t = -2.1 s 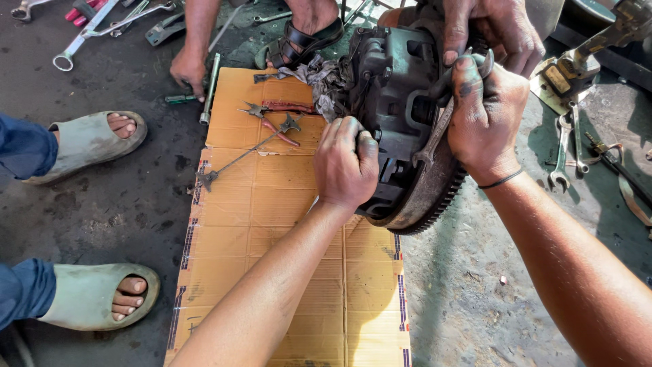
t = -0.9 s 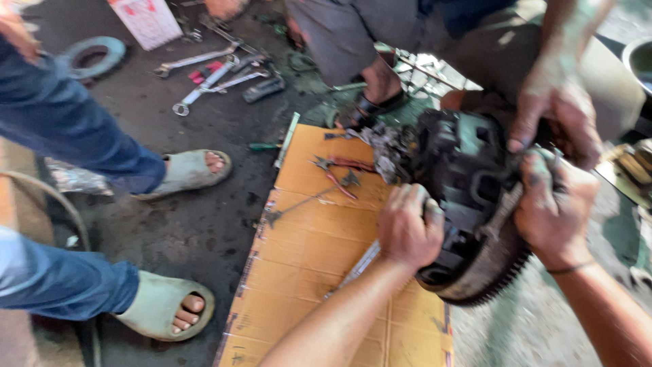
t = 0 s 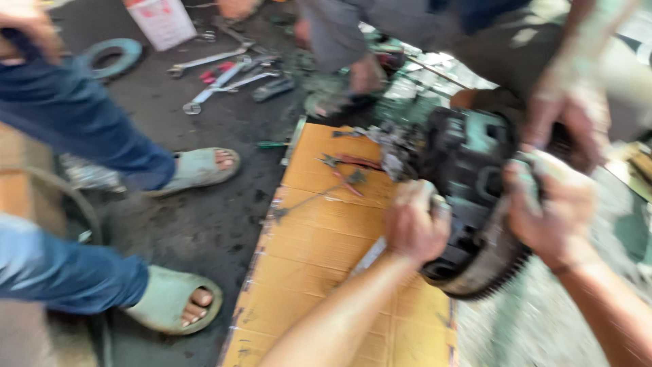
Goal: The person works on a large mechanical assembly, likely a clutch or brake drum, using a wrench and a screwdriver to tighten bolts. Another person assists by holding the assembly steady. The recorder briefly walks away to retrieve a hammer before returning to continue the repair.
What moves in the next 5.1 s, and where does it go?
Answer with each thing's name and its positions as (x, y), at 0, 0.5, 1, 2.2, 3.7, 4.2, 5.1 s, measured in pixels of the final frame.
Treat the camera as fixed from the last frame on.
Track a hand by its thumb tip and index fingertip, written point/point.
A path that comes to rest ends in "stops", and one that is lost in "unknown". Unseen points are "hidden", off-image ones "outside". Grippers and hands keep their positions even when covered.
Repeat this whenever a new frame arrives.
small open-ended wrench: (505, 200) (514, 189) (535, 178) (539, 197) (539, 201) stops
left hand: (440, 197)/(431, 200) (420, 196)/(412, 199) (422, 187)/(405, 188) (444, 156)/(420, 144) (438, 160)/(432, 157) stops
right hand: (512, 169)/(517, 168) (501, 173)/(515, 185) (526, 164)/(525, 179) (575, 153)/(542, 169) (583, 154)/(544, 172) (580, 154)/(535, 174) (573, 155)/(532, 177)

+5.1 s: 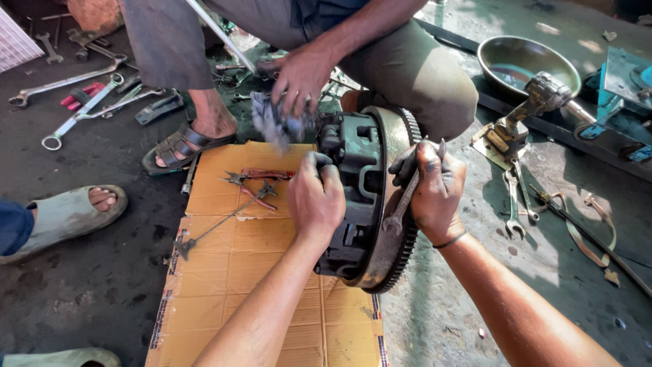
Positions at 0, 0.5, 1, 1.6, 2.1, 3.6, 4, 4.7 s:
small open-ended wrench: (411, 190) (410, 190) (411, 189) (411, 190) (409, 192) (404, 202) stops
left hand: (327, 165)/(326, 164) (327, 165)/(325, 165) (326, 167)/(327, 167) (325, 166)/(326, 167) (327, 166)/(330, 169) (338, 175)/(328, 169) stops
right hand: (427, 145)/(404, 168) (425, 146)/(403, 169) (425, 146)/(403, 167) (425, 147)/(401, 170) (419, 151)/(404, 172) (412, 161)/(411, 182) (413, 160)/(413, 180) (417, 156)/(418, 178)

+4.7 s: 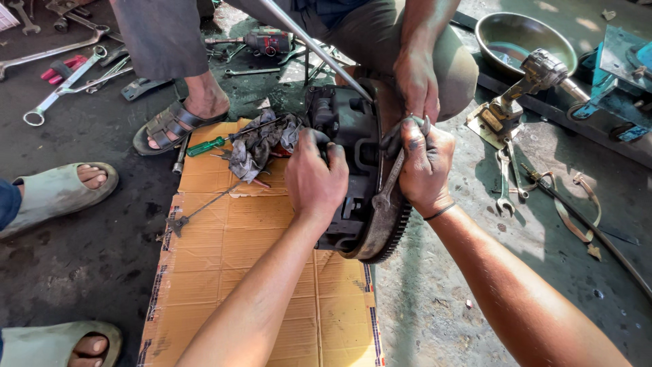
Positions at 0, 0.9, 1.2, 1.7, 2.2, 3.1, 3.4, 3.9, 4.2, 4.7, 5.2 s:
small open-ended wrench: (396, 167) (408, 167) (407, 163) (393, 168) (392, 169) (404, 164) (428, 160) (371, 326) stops
left hand: (333, 144)/(322, 140) (343, 143)/(336, 144) (345, 142)/(335, 141) (332, 146)/(324, 145) (335, 145)/(327, 147) (340, 147)/(331, 147) (343, 150)/(334, 150) (342, 151)/(333, 150) (345, 153)/(334, 153) (345, 154)/(332, 155) (354, 152)/(344, 152)
right hand: (410, 124)/(411, 148) (420, 125)/(418, 148) (422, 123)/(416, 146) (404, 127)/(405, 149) (401, 127)/(401, 150) (416, 125)/(411, 143) (429, 123)/(429, 146) (398, 127)/(422, 135) (437, 74)/(440, 99) (396, 118)/(432, 110) (413, 112)/(416, 109)

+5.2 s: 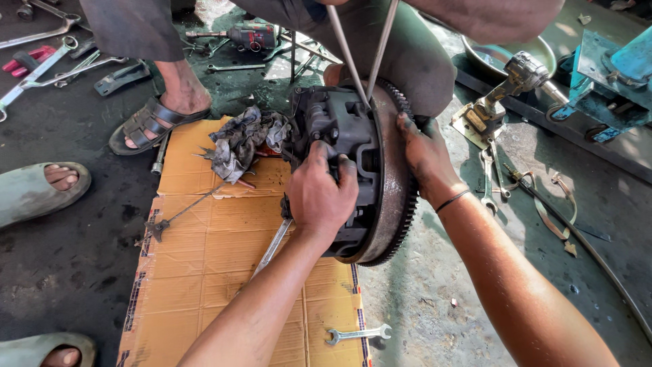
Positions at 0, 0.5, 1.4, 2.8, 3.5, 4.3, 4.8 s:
left hand: (343, 156)/(333, 156) (337, 159)/(325, 159) (337, 155)/(324, 152) (331, 155)/(319, 153) (331, 156)/(320, 156) (331, 154)/(321, 159) (283, 157)/(275, 151)
right hand: (403, 114)/(405, 111) (391, 116)/(399, 111) (394, 116)/(402, 113) (391, 117)/(398, 115) (389, 118)/(395, 120) stops

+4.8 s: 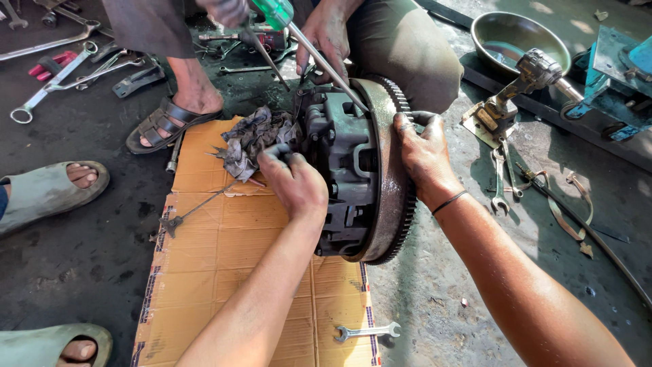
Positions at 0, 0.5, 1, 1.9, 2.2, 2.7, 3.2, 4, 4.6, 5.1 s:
left hand: (293, 154)/(285, 149) (281, 162)/(297, 165) (297, 151)/(318, 150) (322, 176)/(299, 183) (320, 178)/(300, 175) stops

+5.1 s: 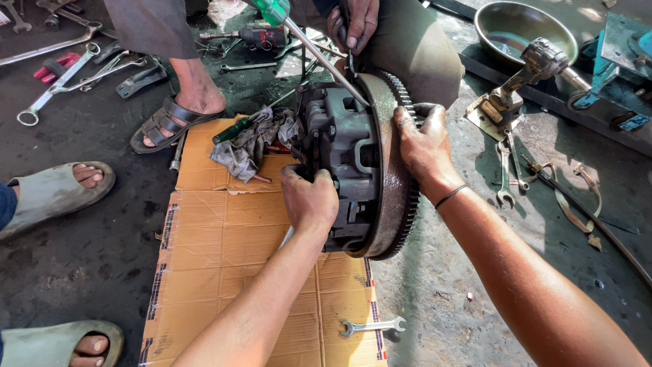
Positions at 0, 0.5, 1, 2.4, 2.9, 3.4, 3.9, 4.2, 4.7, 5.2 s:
left hand: (323, 173)/(303, 171) (323, 174)/(303, 171) (322, 172)/(302, 169) (323, 173)/(302, 171) (321, 173)/(300, 170) (363, 174)/(318, 131) (365, 180)/(329, 125) stops
right hand: (399, 110)/(415, 114) (399, 110)/(414, 113) (399, 110)/(416, 114) (399, 108)/(423, 113) (399, 109)/(418, 115) (387, 122)/(430, 97) (370, 136)/(407, 100) (368, 144)/(395, 106) (379, 131)/(409, 106) (384, 131)/(419, 106)

